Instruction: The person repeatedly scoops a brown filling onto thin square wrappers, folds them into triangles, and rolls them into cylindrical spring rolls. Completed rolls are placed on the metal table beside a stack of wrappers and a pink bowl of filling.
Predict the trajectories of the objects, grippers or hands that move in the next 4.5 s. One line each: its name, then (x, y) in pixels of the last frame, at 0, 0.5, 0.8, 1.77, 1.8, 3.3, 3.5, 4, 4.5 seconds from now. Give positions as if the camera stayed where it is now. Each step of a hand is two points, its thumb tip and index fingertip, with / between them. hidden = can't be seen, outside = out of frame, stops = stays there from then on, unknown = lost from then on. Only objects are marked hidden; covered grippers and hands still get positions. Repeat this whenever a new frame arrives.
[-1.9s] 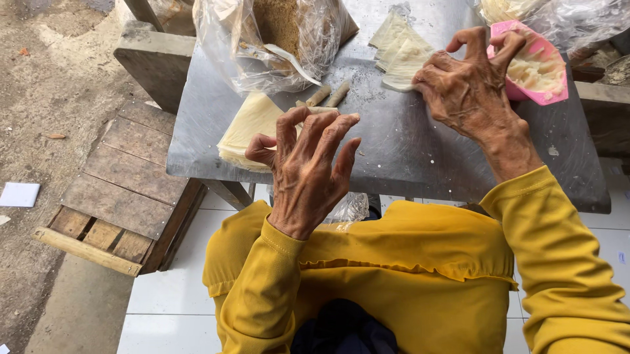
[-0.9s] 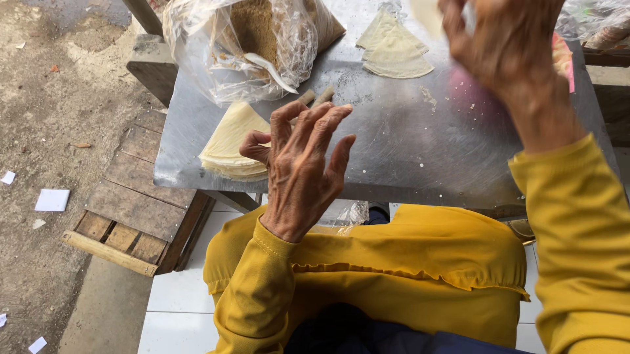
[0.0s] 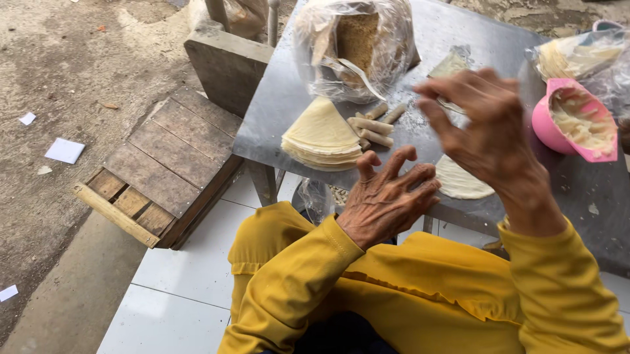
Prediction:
white plastic spoon: (359, 76) (385, 29) (413, 63) (492, 163) (491, 166) (360, 45) (345, 74) stops
left hand: (432, 200)/(435, 184) (443, 201)/(441, 185) (437, 205)/(439, 193) (429, 204)/(424, 175) (427, 203)/(422, 173) (415, 192)/(416, 178) (419, 193)/(423, 178) (415, 188)/(411, 180) (418, 183)/(416, 179)
right hand: (424, 110)/(426, 96) (409, 32)/(407, 34) (413, 8)/(403, 21) (543, 171)/(532, 174) (541, 173)/(531, 176) (396, 50)/(387, 40) (391, 74)/(396, 48) (475, 195)/(486, 197) (462, 187)/(473, 185)

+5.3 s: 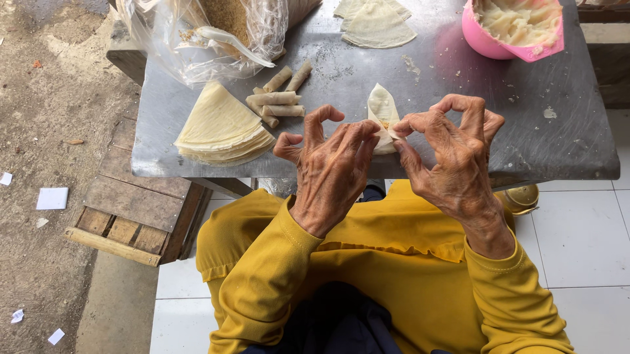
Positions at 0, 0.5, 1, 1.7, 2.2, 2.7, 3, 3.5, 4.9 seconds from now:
thin triangular wrapper made into a spring roll: (383, 120) (384, 121) (384, 119) (383, 110) (382, 114) (383, 112) (380, 106) (382, 107) (381, 97)
left hand: (372, 143)/(374, 130) (371, 149)/(376, 141) (374, 153)/(378, 148) (376, 133)/(377, 122) (369, 125)/(374, 112) (376, 136)/(374, 123) (371, 132)/(373, 120) (376, 129)/(377, 118) (367, 120)/(374, 104)
right hand: (394, 143)/(402, 125) (395, 149)/(403, 129) (392, 156)/(394, 135) (394, 129)/(391, 118) (392, 130)/(391, 113) (389, 128)/(386, 113) (387, 131)/(386, 114) (387, 128)/(387, 110) (390, 109)/(395, 100)

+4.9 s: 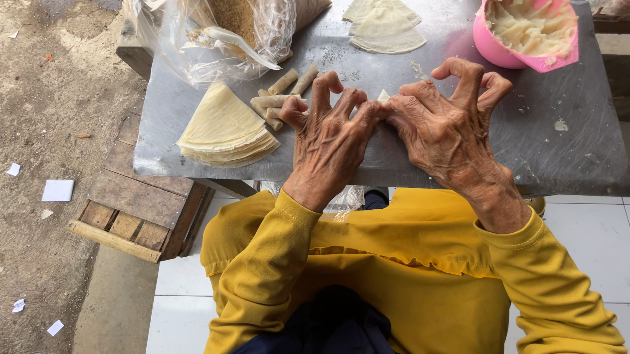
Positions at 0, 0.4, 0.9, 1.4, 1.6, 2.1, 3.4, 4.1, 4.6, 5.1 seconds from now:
thin triangular wrapper made into a spring roll: (384, 103) (383, 102) (380, 85) (392, 73) (389, 64) (264, 72) hidden hidden hidden hidden
thin triangular wrapper made into a spring roll: (387, 25) (387, 25) (387, 25) (387, 25) (387, 25) (387, 25) outside (384, 12) (397, 4) outside
left hand: (370, 125)/(377, 109) (365, 127)/(376, 102) (306, 77)/(257, 47) (221, 86)/(99, 72) (213, 89)/(94, 77) (289, 103)/(278, 84) (345, 114)/(339, 76) (386, 71)/(373, 35) (388, 70)/(374, 37) (365, 64)/(375, 18)
right hand: (393, 115)/(398, 106) (398, 114)/(394, 105) (383, 108)/(396, 79) (405, 88)/(410, 70) (410, 75)/(412, 67) (309, 88)/(307, 63) outside (398, 6)/outside unknown

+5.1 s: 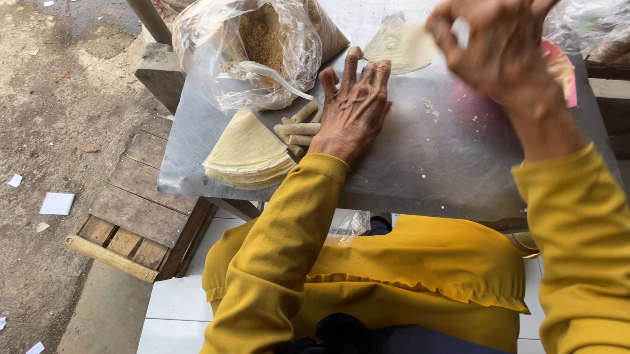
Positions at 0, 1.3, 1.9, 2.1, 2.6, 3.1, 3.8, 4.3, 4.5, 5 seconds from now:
thin triangular wrapper made into a spring roll: (418, 44) (405, 155) stops
white plastic spoon: (274, 76) (288, 50) (302, 32) (298, 32) (412, 101) (438, 148) (437, 152) (446, 130) (385, 62) (272, 67)
left hand: (373, 99)/(383, 60) (404, 182)/(400, 162) (402, 183)/(399, 164) (404, 183)/(398, 166) (393, 186)/(375, 155) (373, 176)/(369, 166) (380, 180)/(369, 161) (387, 178)/(372, 159) (385, 175)/(375, 162) (381, 179)/(375, 160)
right hand: (434, 47)/(440, 49) (331, 51)/(329, 41) (338, 11)/(331, 19) (350, 18)/(342, 20) (477, 101)/(466, 97) (488, 146)/(478, 146) (484, 151)/(480, 149) (498, 130)/(488, 132) (449, 67)/(435, 68) (396, 85)/(397, 78)

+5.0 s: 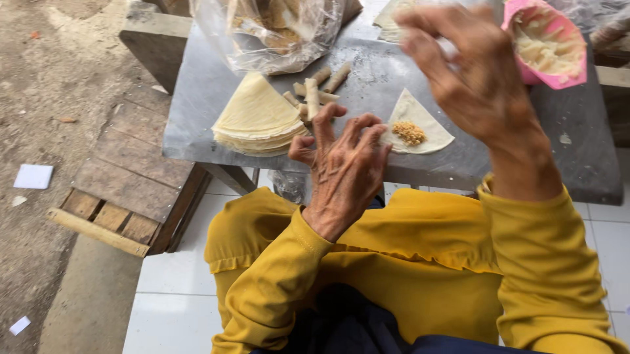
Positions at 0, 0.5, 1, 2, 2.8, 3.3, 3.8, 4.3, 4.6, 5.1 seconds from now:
thin triangular wrapper made into a spring roll: (312, 98) (312, 98) (333, 100) (389, 107) (347, 96) (323, 90) stops
thin triangular wrapper made into a spring roll: (413, 126) (407, 128) (403, 125) (400, 121) (396, 121) (398, 121) (400, 117) stops
left hand: (385, 152)/(381, 133) (380, 151)/(380, 141) (388, 146)/(391, 130) (384, 157)/(393, 146) (300, 83)/(306, 70) (383, 156)/(392, 140) (386, 142)/(387, 131) (390, 138)/(391, 124) (388, 127)/(392, 118) (388, 123)/(391, 112)
right hand: (410, 52)/(409, 46) (440, 143)/(449, 141) (419, 143)/(421, 136) (411, 149)/(403, 140) (413, 147)/(399, 142) (414, 148)/(399, 142) (401, 158)/(399, 136) (409, 138)/(405, 128) (407, 131)/(406, 120) (403, 128)/(410, 114)

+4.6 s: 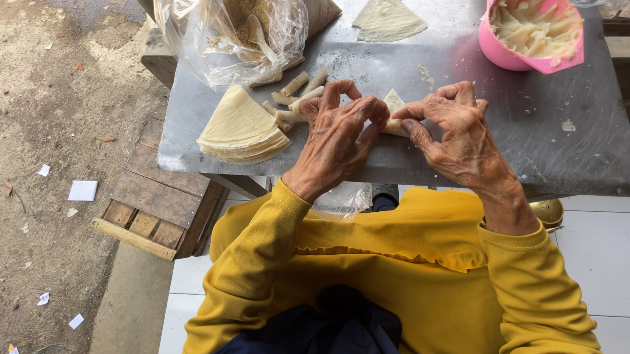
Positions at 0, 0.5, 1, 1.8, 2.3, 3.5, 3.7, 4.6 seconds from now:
thin triangular wrapper made into a spring roll: (393, 116) (391, 115) (392, 111) (393, 109) (394, 106) (389, 95) (390, 90) (388, 53)
left hand: (379, 127)/(382, 118) (379, 124)/(380, 112) (385, 133)/(388, 122) (386, 131)/(385, 117) (387, 123)/(386, 111) (352, 110)/(381, 61) (345, 100)/(365, 48) (192, 83)/(96, 84)
right hand: (401, 130)/(399, 118) (398, 126)/(403, 112) (400, 137)/(399, 118) (397, 127)/(400, 113) (396, 123)/(405, 110) (407, 102)/(407, 94) (406, 104)/(406, 88) (399, 71)/(397, 55)

